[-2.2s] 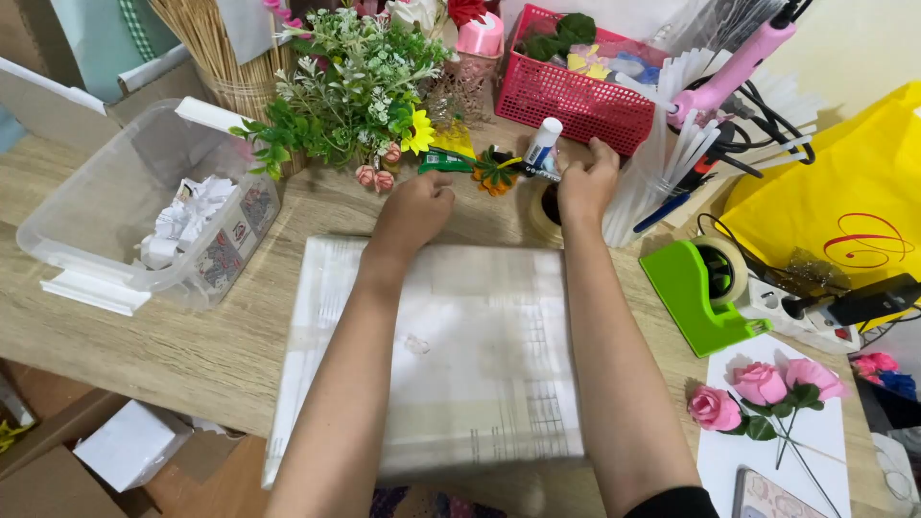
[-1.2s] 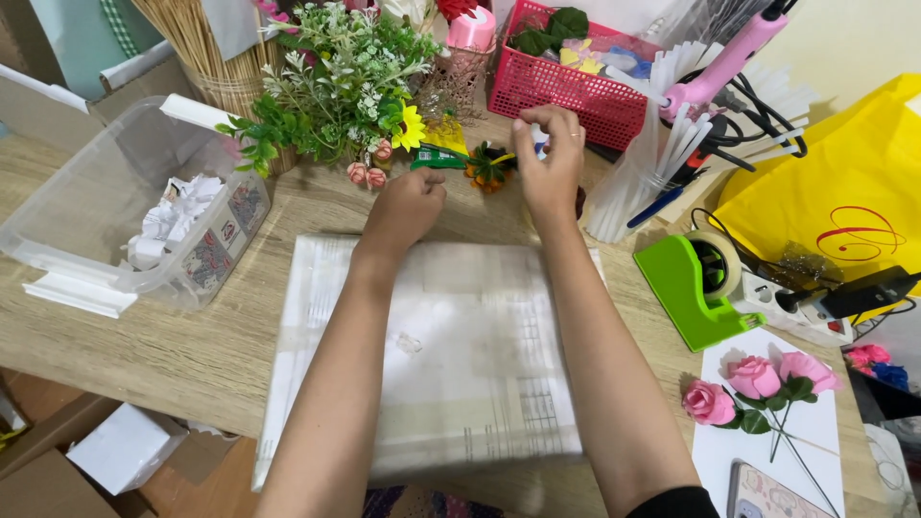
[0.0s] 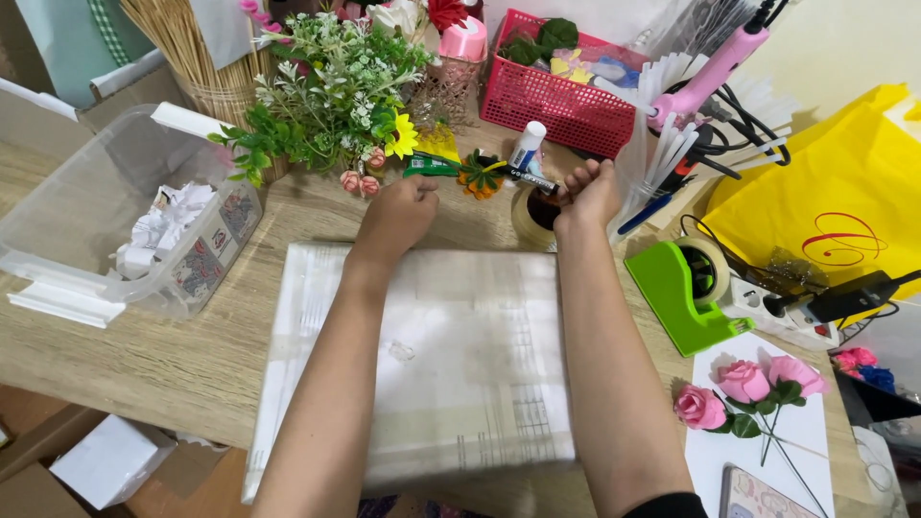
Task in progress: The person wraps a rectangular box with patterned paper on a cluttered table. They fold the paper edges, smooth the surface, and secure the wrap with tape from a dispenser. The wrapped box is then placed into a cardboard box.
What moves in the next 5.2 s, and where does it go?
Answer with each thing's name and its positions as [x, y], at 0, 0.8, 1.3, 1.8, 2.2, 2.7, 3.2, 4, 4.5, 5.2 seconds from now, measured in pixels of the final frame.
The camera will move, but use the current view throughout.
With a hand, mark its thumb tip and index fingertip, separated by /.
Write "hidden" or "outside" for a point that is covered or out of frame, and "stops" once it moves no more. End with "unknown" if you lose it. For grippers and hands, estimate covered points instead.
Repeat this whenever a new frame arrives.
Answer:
left hand: [436, 200]/[442, 191] [436, 198]/[443, 190] [436, 198]/[443, 191] [437, 200]/[444, 192] [438, 224]/[435, 217] [436, 223]/[431, 225] [435, 220]/[430, 228] [434, 221]/[430, 217] stops
right hand: [604, 160]/[590, 164] [484, 113]/[485, 110] [482, 102]/[490, 97] [527, 117]/[528, 116] [511, 151]/[506, 166] [453, 248]/[460, 239] [455, 232]/[465, 222] stops

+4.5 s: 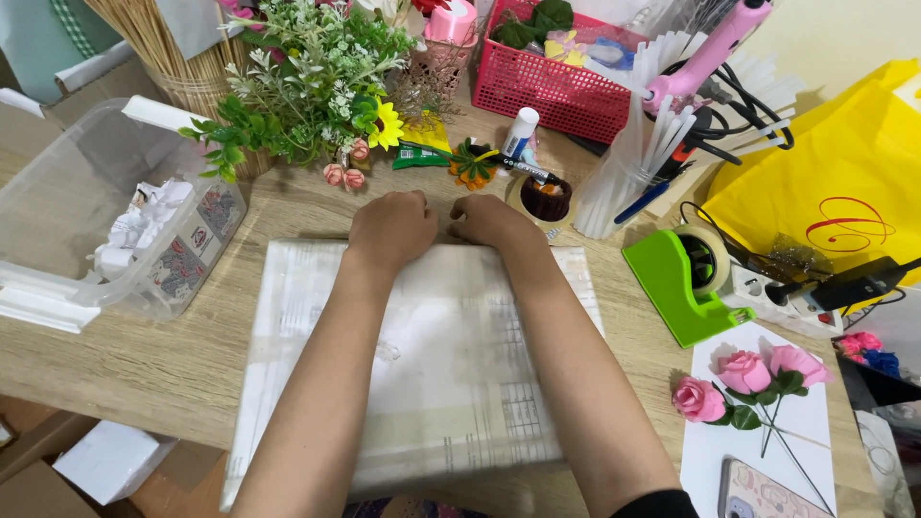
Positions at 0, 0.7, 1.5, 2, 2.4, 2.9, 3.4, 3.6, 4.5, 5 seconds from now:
left hand: [420, 216]/[418, 211] [423, 216]/[419, 211] [425, 215]/[419, 210] [423, 215]/[418, 211] [422, 213]/[418, 210] [423, 218]/[419, 212] [426, 218]/[419, 212] [428, 216]/[417, 213] [445, 213]/[432, 214] [444, 213]/[428, 211]
right hand: [445, 228]/[456, 218] [445, 228]/[456, 217] [444, 225]/[454, 216] [446, 227]/[456, 217] [447, 228]/[455, 217] [445, 228]/[456, 219] [443, 230]/[453, 221] [441, 231]/[452, 222] [457, 235]/[461, 240] [447, 234]/[455, 228]

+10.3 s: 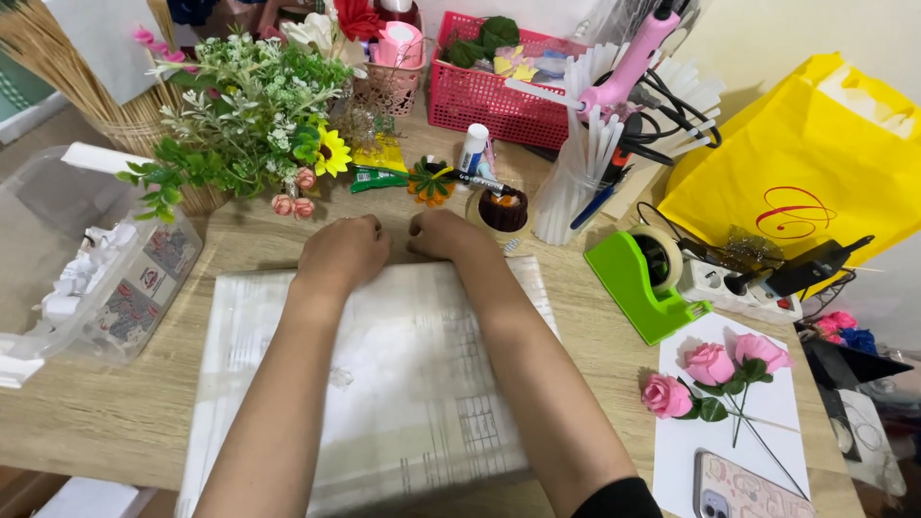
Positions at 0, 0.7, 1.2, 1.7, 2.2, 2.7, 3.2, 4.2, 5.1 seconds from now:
box wrapped in patterned paper: [376, 381] [376, 381] [376, 381] [376, 381] [376, 381] [376, 381] [376, 381] [395, 377] [393, 465]
left hand: [383, 238]/[373, 234] [376, 236]/[374, 238] [377, 237]/[376, 239] [378, 238]/[371, 237] [400, 224]/[392, 228] [406, 229]/[394, 229] [403, 229]/[391, 227] [414, 401]/[411, 344] outside/[178, 510]
right hand: [403, 245]/[412, 234] [402, 248]/[413, 236] [403, 247]/[415, 235] [423, 233]/[426, 224] [672, 217]/[657, 219] [636, 179]/[635, 190] [704, 157]/[696, 163] [475, 438]/[475, 369] outside/[488, 495]

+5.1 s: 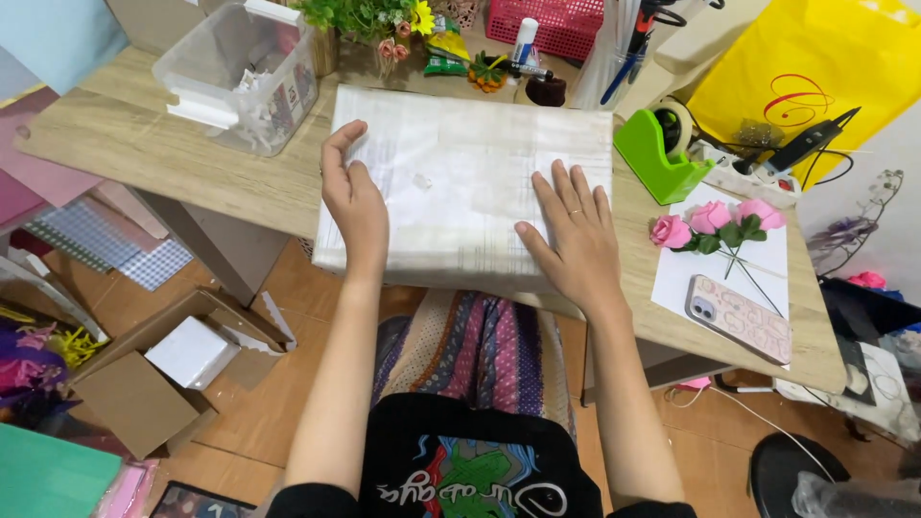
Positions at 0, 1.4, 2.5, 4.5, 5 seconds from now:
left hand: [355, 171]/[359, 126] [388, 199]/[403, 177] [388, 194]/[399, 174] unknown
right hand: [515, 228]/[534, 181] [435, 182]/[430, 178] [441, 174]/[437, 178] unknown

